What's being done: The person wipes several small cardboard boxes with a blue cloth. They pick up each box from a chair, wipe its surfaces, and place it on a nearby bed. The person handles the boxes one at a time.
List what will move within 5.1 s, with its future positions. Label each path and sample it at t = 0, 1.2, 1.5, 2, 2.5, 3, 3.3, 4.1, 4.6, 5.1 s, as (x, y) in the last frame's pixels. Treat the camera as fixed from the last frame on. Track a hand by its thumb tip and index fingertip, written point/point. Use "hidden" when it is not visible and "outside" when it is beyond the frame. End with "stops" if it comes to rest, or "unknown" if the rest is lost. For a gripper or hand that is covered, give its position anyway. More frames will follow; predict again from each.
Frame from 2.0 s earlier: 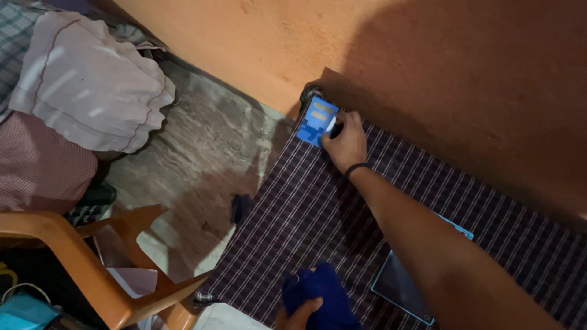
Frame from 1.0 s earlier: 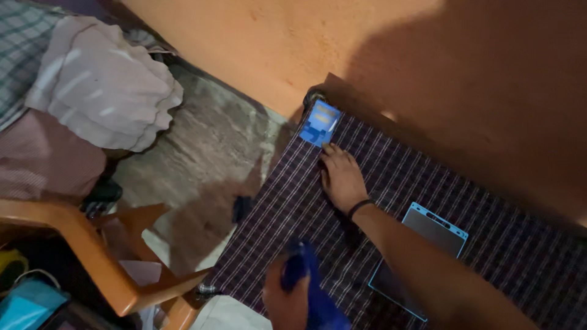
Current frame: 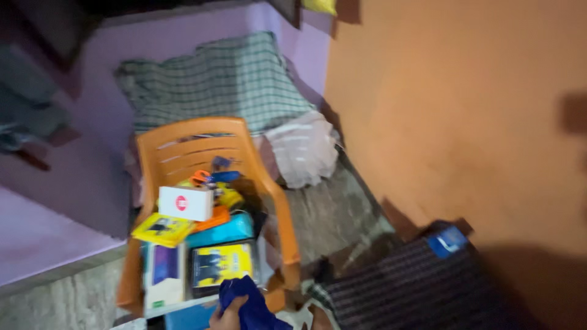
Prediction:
blue cloth with white stripes: (248, 303) (171, 302) (174, 297) (106, 249) (119, 252) (228, 283) (254, 328) outside outside outside
white box with red round logo: (185, 203) (180, 204) (179, 208) (140, 238) (156, 267) (242, 265) (273, 309) (273, 329) outside outside
left hand: (243, 299)/(234, 289) (176, 299)/(173, 301) (177, 293)/(174, 294) (120, 259)/(87, 243) (142, 266)/(134, 234) (247, 292)/(233, 250) outside/(255, 294) outside (180, 329)/(208, 293) outside
right hand: (324, 317)/(330, 298) (206, 202)/(220, 188) (201, 209)/(211, 199) (179, 249)/(188, 237) (189, 285)/(194, 260) (278, 294)/(280, 270) outside/(297, 297) outside/(310, 309) outside/(272, 326) (282, 323)/(272, 301)

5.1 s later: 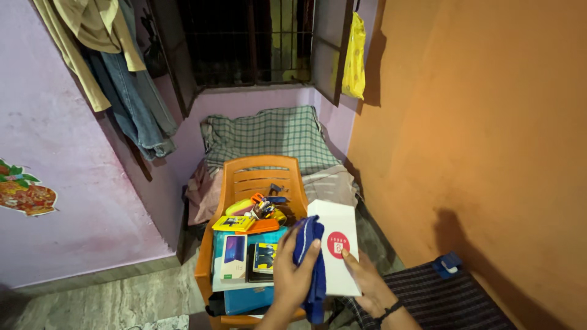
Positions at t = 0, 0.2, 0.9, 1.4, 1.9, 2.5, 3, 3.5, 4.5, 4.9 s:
blue cloth with white stripes: (311, 261) (298, 244) (282, 254) (299, 242) (292, 242) (293, 271) (273, 263) (259, 261) (276, 272) (268, 273)
white box with red round logo: (334, 248) (326, 263) (314, 286) (319, 257) (317, 257) (334, 238) (323, 241) (310, 258) (302, 260) (294, 261)
left hand: (316, 243)/(302, 225) (303, 225)/(283, 208) (293, 241)/(264, 225) (308, 232)/(284, 207) (303, 231)/(279, 205) (302, 255)/(293, 245) (289, 256)/(272, 235) (274, 250)/(259, 233) (291, 261)/(274, 240) (283, 268)/(253, 240)
right hand: (341, 249)/(331, 246) (333, 266)/(329, 255) (313, 281)/(309, 281) (323, 250)/(319, 255) (318, 245)/(312, 249) (342, 232)/(332, 230) (351, 227)/(346, 221) (329, 239)/(328, 238) (302, 242)/(300, 242) (293, 244)/(292, 239)

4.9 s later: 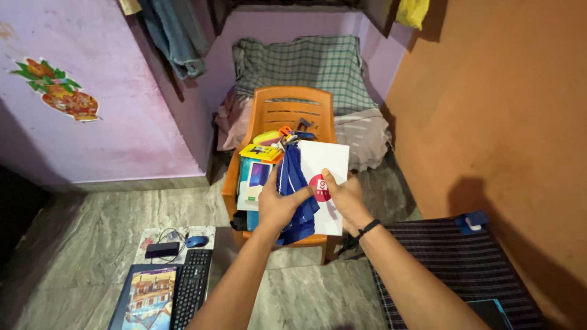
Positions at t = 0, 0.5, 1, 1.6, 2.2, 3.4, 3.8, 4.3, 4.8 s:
blue cloth with white stripes: (296, 192) (250, 218) (177, 305) outside outside outside outside outside outside
white box with red round logo: (322, 187) (279, 205) (227, 242) (207, 304) outside outside outside outside outside
left hand: (312, 190)/(285, 161) (265, 209)/(233, 186) (177, 289)/(149, 290) outside outside outside outside outside (221, 311)/outside
right hand: (324, 171)/(322, 168) (279, 188)/(279, 188) (231, 225)/(224, 228) (214, 284)/(197, 307) outside/(210, 325) outside outside outside (189, 321)/outside

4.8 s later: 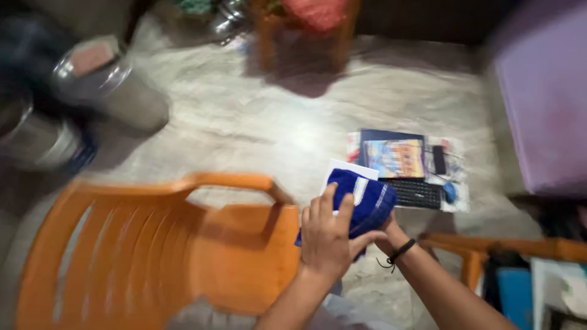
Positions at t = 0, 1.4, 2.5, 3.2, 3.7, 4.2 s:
blue cloth with white stripes: (356, 204) outside outside outside (566, 320) (571, 301)
white box with red round logo: (350, 188) outside outside outside outside outside
left hand: (385, 234)/(350, 191) outside outside outside outside outside
right hand: (362, 190)/(348, 186) outside outside outside outside outside

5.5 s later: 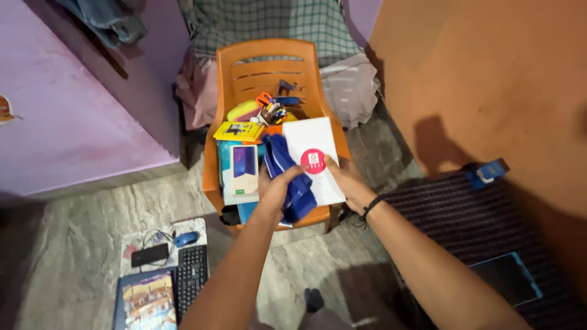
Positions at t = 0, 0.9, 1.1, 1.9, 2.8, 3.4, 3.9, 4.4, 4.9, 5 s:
blue cloth with white stripes: (288, 179) (333, 130) (331, 128) (325, 116) (320, 119) (311, 112) (308, 109) (312, 104) (318, 96) (317, 96)
white box with red round logo: (313, 161) (319, 139) (319, 139) (323, 131) (323, 141) (318, 133) (317, 135) (312, 122) (312, 117) (312, 117)
left hand: (304, 166)/(287, 153) (358, 146)/(323, 115) (355, 146)/(323, 111) (336, 134)/(329, 98) (329, 133)/(324, 103) (322, 126)/(316, 96) (323, 124)/(314, 96) (329, 120)/(319, 93) (332, 113)/(323, 84) (331, 112)/(323, 83)
right hand: (324, 156)/(317, 156) (330, 147)/(328, 140) (333, 138)/(329, 140) (334, 125)/(327, 134) (334, 136)/(327, 147) (329, 126)/(323, 137) (328, 126)/(321, 132) (328, 117)/(319, 123) (330, 113)/(318, 114) (331, 111)/(316, 113)

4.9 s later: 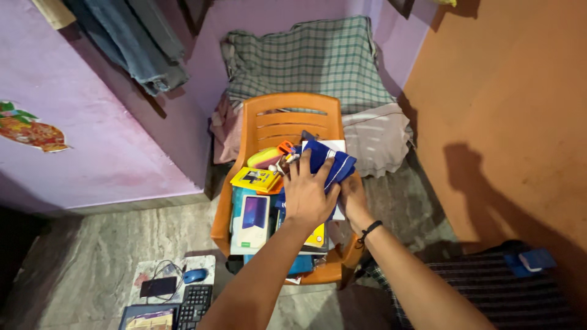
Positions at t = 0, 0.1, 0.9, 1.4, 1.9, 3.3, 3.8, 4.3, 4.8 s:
blue cloth with white stripes: (324, 169) (323, 169) (306, 178) (302, 226) (292, 294) (286, 255) (285, 260) (295, 277) (307, 284)
white box with red round logo: (326, 178) (326, 178) (316, 187) (309, 226) (302, 285) (305, 249) (317, 246) (320, 248) (323, 243)
left hand: (337, 187)/(331, 158) (336, 186)/(330, 157) (315, 192)/(309, 170) (311, 238)/(308, 218) (302, 308)/(296, 286) (296, 263)/(287, 244) (286, 255)/(292, 245) (283, 272)/(285, 260) (307, 299)/(302, 278)
right hand: (344, 176)/(333, 175) (345, 175)/(330, 174) (329, 185)/(323, 183) (323, 224)/(314, 219) (316, 276)/(305, 273) (320, 249)/(309, 243) (332, 249)/(319, 240) (331, 262)/(321, 248) (324, 258)/(332, 241)

